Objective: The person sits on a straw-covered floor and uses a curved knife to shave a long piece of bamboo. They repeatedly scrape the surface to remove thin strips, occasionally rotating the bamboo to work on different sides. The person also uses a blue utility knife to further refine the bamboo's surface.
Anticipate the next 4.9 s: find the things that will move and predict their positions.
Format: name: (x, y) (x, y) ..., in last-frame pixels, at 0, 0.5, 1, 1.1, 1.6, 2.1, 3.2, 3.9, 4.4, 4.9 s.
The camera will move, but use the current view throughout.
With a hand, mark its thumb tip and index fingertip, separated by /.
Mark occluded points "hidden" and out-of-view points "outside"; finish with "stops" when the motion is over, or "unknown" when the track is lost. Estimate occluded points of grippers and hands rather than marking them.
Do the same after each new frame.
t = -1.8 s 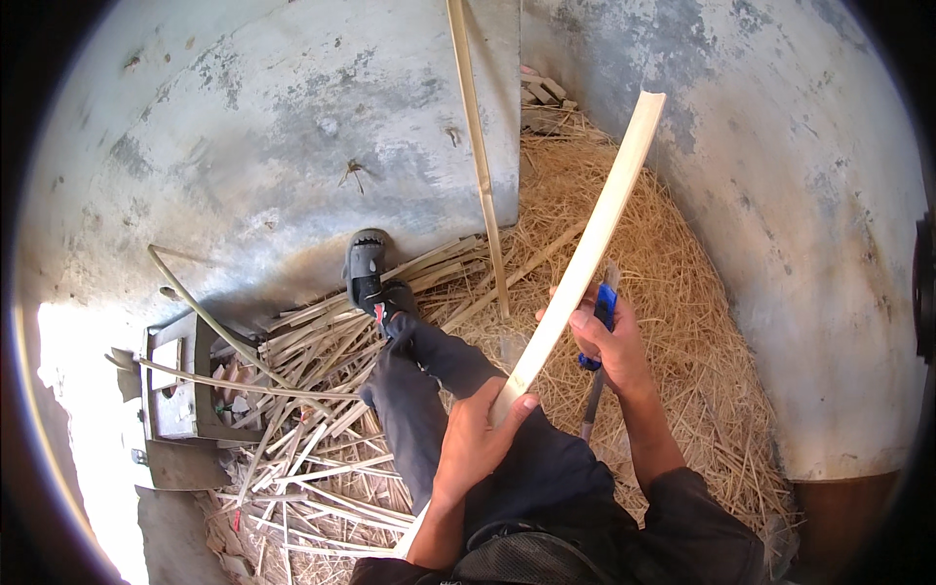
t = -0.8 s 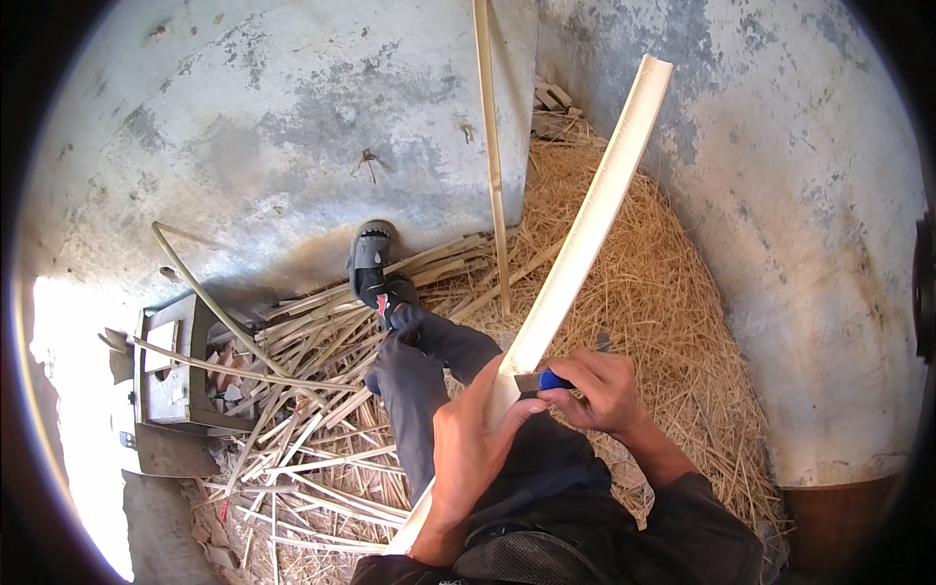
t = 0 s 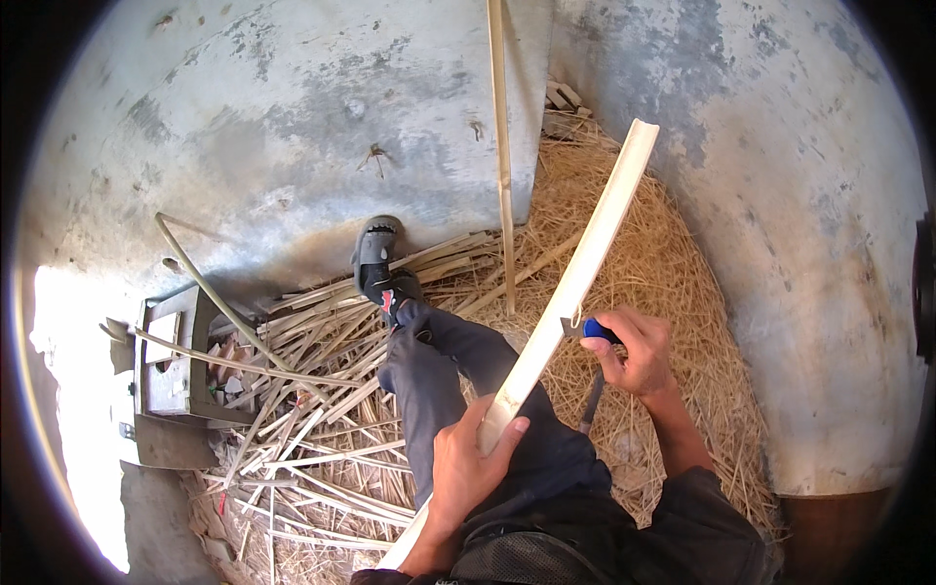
long split bamboo piece: (538, 351) (534, 344) (524, 366) (520, 372) (506, 397) (524, 365) (527, 384) (519, 379) (541, 370) (524, 358)
blue utility knife: (598, 331) (584, 344) (574, 350) (591, 326) (689, 217) (583, 354) (608, 298) (638, 294) (625, 308) (593, 344)
left hand: (522, 420)/(499, 405) (522, 394)/(505, 381) (514, 412)/(499, 411) (510, 418)/(494, 418) (492, 443)/(480, 448) (510, 394)/(517, 413) (513, 413)/(504, 435) (514, 420)/(495, 426) (523, 424)/(501, 399) (518, 413)/(494, 391)
right hand: (581, 340)/(596, 321) (566, 356)/(582, 334) (562, 359)/(577, 338) (573, 341)/(587, 323) (678, 206)/(681, 208) (571, 362)/(580, 342) (590, 310)/(599, 295) (633, 277)/(605, 269) (610, 288)/(584, 283) (580, 350)/(582, 334)

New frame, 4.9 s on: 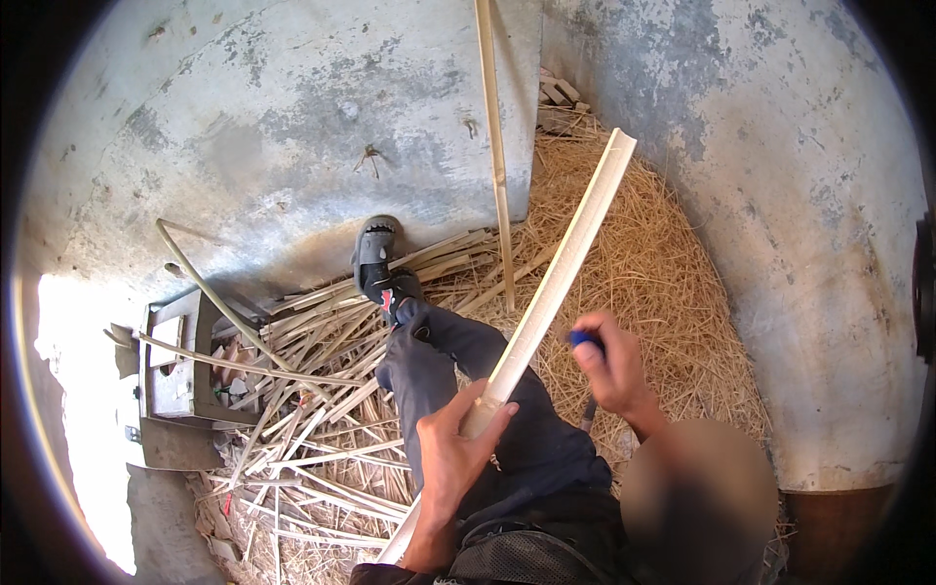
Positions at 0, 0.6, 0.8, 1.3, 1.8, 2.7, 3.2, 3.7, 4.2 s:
long split bamboo piece: (518, 355) (526, 344) (524, 347) (521, 361) (517, 395) (510, 354) (525, 346) stops
blue utility knife: (586, 341) (543, 379) (544, 378) (558, 365) (617, 287) (600, 329) (546, 375) (539, 387) (538, 388)
left hand: (512, 410)/(488, 389) (521, 401)/(494, 385) (519, 397)/(496, 388) (514, 407)/(493, 399) (508, 441)/(489, 434) (500, 403)/(482, 395) (520, 398)/(495, 389) stops
right hand: (572, 348)/(575, 332) (530, 392)/(542, 369) (531, 391)/(545, 369) (544, 374)/(559, 356) (608, 286)/(614, 276) (581, 331)/(588, 319) (531, 388)/(544, 367) (528, 399)/(537, 376) (528, 401)/(540, 377)

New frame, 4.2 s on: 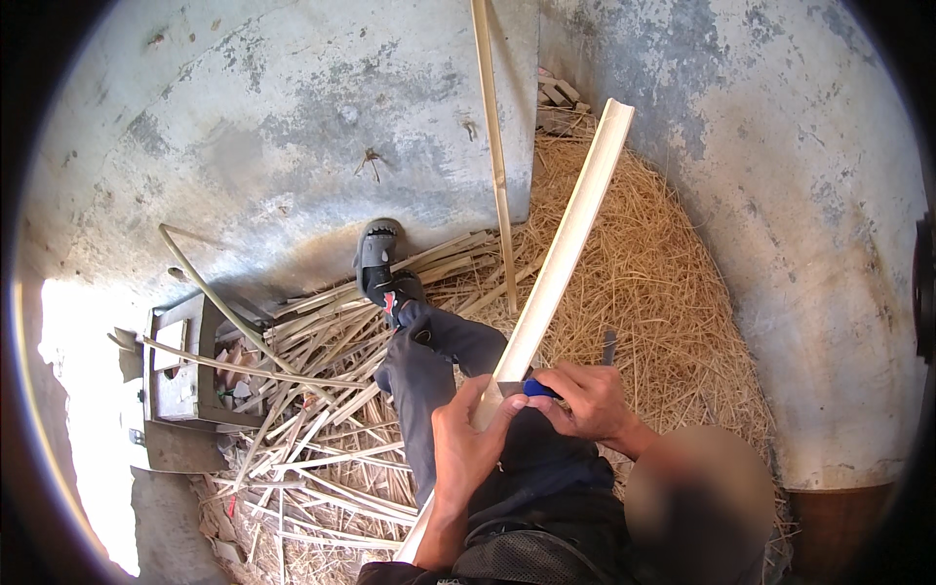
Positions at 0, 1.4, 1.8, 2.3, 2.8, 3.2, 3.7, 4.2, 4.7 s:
long split bamboo piece: (524, 344) (520, 357) (522, 397) (514, 403) (473, 400) (500, 379) (507, 365) (500, 373) (496, 407)
blue utility knife: (538, 389) (537, 391) (623, 294) (639, 259) (644, 292) (561, 345) (529, 389) (534, 375) (595, 285)
left hand: (516, 398)/(496, 385) (511, 407)/(498, 398) (508, 441)/(498, 436) (498, 450)/(485, 444) (470, 436)/(453, 433) (500, 412)/(481, 407) (505, 406)/(492, 399) (496, 412)/(486, 409) (489, 446)/(480, 444)
right hand: (528, 401)/(540, 378) (530, 398)/(540, 377) (610, 296)/(616, 290) (627, 263)/(628, 258) (632, 293)/(645, 297) (552, 353)/(560, 338) (516, 401)/(527, 379) (523, 386)/(533, 366) (582, 288)/(587, 282)

